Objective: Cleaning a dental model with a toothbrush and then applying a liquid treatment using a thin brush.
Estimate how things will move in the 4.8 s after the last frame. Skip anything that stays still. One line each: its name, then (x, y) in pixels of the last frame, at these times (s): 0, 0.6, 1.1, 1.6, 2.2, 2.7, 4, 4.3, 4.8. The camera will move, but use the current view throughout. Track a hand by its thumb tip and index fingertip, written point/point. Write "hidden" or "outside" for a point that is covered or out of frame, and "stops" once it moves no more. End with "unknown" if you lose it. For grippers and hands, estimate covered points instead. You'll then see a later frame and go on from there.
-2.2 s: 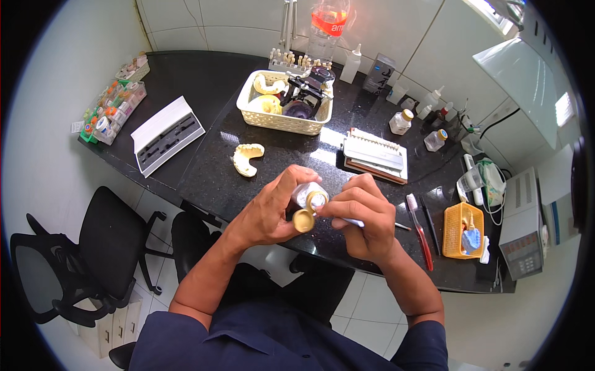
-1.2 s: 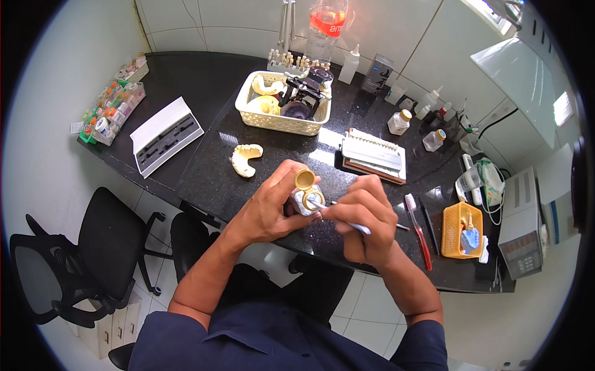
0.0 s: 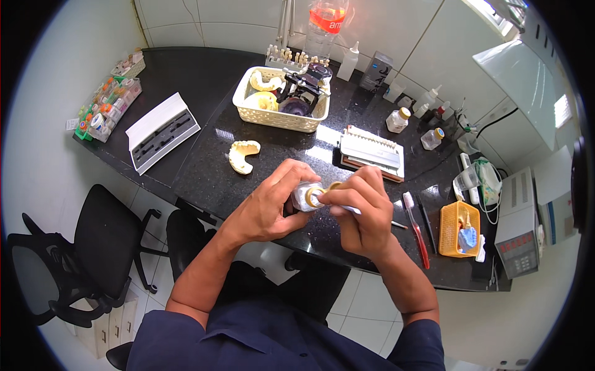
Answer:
pale blue plastic spatula: (337, 203) (345, 208) (351, 196) (360, 187) (353, 190) (353, 194) (352, 195) (342, 196) (347, 195)
left hand: (307, 214)/(316, 178) (307, 222)/(324, 187) (310, 220)/(326, 183) (313, 217)/(328, 180) (318, 214)/(318, 183) (320, 228)/(315, 181) (315, 220)/(325, 173) (319, 220)/(302, 179) (317, 214)/(313, 179)
right hand: (328, 204)/(325, 197) (336, 214)/(332, 207) (350, 190)/(341, 195) (374, 175)/(354, 183) (351, 183)/(342, 190) (352, 188)/(341, 192) (343, 194)/(338, 198) (336, 196)/(331, 196) (346, 189)/(334, 190)

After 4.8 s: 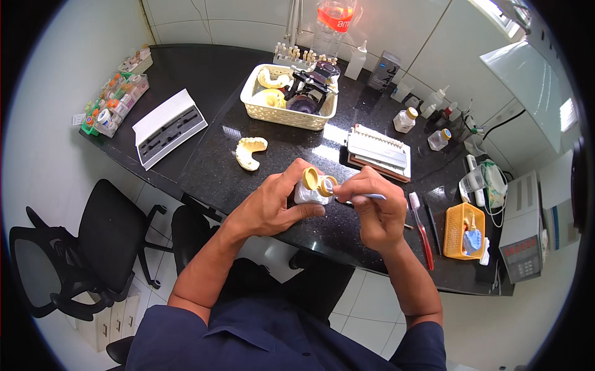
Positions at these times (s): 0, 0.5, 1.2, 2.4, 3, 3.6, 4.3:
pale blue plastic spatula: (354, 193) (348, 194) (352, 195) (347, 192) (346, 188) (361, 191) (355, 206)
right hand: (353, 187)/(342, 188) (344, 192)/(336, 193) (347, 193)/(337, 190) (347, 193)/(342, 191) (352, 185)/(342, 185) (362, 189)/(354, 186) (351, 212)/(333, 203)

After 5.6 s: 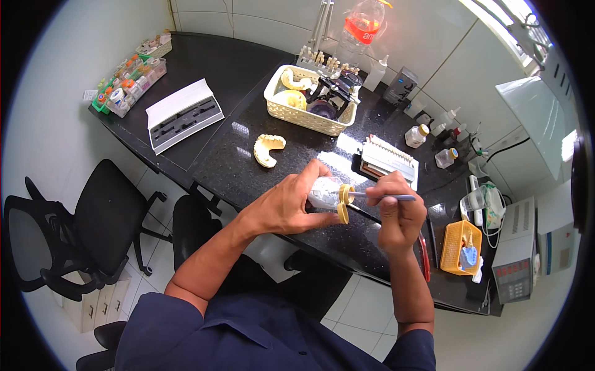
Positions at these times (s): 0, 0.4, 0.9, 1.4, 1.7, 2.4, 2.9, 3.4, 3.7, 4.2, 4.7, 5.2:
small clear powder bottle with gold flip cap: (330, 194) (330, 191) (331, 188) (328, 185) (330, 186) (327, 191) (328, 186) (319, 193) (318, 195) (317, 185) (306, 171) (289, 162)
pale blue plastic spatula: (376, 196) (376, 193) (375, 193) (364, 194) (372, 194) (362, 194) (363, 193) (349, 202) (357, 206) (351, 194) (325, 159) (302, 137)
left hand: (338, 221)/(330, 178) (337, 213)/(333, 174) (337, 215)/(331, 172) (337, 205)/(326, 171) (333, 208)/(334, 174) (333, 213)/(340, 173) (324, 203)/(338, 169) (316, 208)/(329, 175) (322, 209)/(328, 177) (331, 211)/(320, 172) (323, 192)/(309, 165) (310, 178)/(294, 150)
right hand: (379, 193)/(368, 191) (380, 191)/(369, 188) (373, 190)/(361, 188) (361, 195)/(350, 190) (378, 194)/(366, 190) (358, 194)/(346, 192) (362, 193)/(348, 189) (346, 207)/(341, 199) (348, 209)/(347, 204) (342, 203)/(341, 190) (372, 186)/(373, 165) (383, 231)/(383, 220)

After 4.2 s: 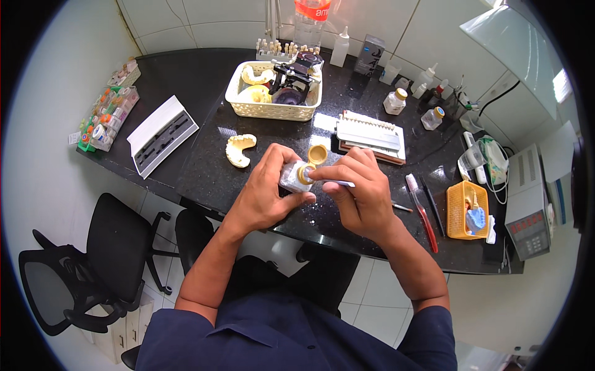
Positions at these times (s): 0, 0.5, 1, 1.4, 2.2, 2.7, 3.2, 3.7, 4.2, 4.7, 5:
small clear powder bottle with gold flip cap: (297, 176) (284, 165) (265, 159) (256, 162) (265, 153) (264, 152) (265, 151) (264, 151) (264, 151) (257, 150) (263, 156)
pale blue plastic spatula: (327, 180) (301, 149) (273, 132) (257, 131) (274, 124) (276, 124) (274, 123) (276, 122) (274, 122) (264, 121) (276, 132)
red-handled toothbrush: (423, 212) (423, 212) (423, 212) (421, 216) (344, 233) (337, 254) (319, 246) (316, 231) (326, 241) (320, 256) (426, 219)
left hand: (316, 200)/(297, 163) (305, 182)/(286, 158) (289, 171)/(268, 146) (278, 171)/(260, 141) (286, 159)/(270, 144) (285, 157)/(271, 142) (284, 156)/(269, 144) (284, 156)/(268, 143) (284, 157)/(269, 144) (277, 157)/(264, 135) (281, 163)/(269, 144)
right hand: (319, 191)/(316, 177) (352, 166)/(348, 144) (376, 210)/(373, 199) (424, 229)/(431, 225) (354, 249)/(350, 227) (346, 271)/(343, 248) (329, 262)/(325, 240) (337, 242)/(321, 225) (350, 257)/(330, 237) (342, 268)/(324, 250) (427, 243)/(430, 220)

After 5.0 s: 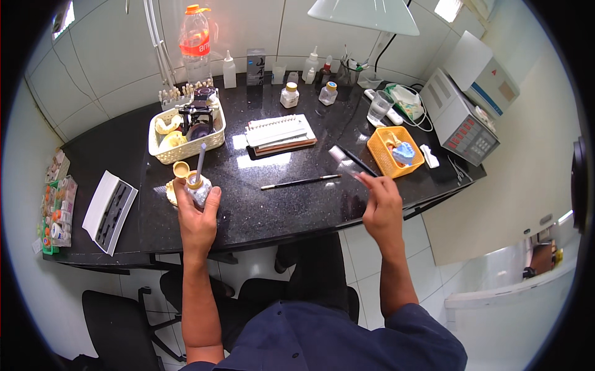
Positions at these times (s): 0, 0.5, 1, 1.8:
small clear powder bottle with gold flip cap: (198, 189) (208, 191) (207, 183) (235, 198)
pale blue plastic spatula: (200, 165) (217, 166) (218, 157) (264, 209)
red-handled toothbrush: (359, 175) (354, 148) stops
left hand: (215, 189)/(198, 178) (222, 198)/(205, 173) (219, 190)/(201, 168) (253, 211)/(232, 184)
right hand: (372, 194)/(363, 174) (368, 159)/(360, 140) (265, 160)/(248, 137) (258, 215)/(252, 208)

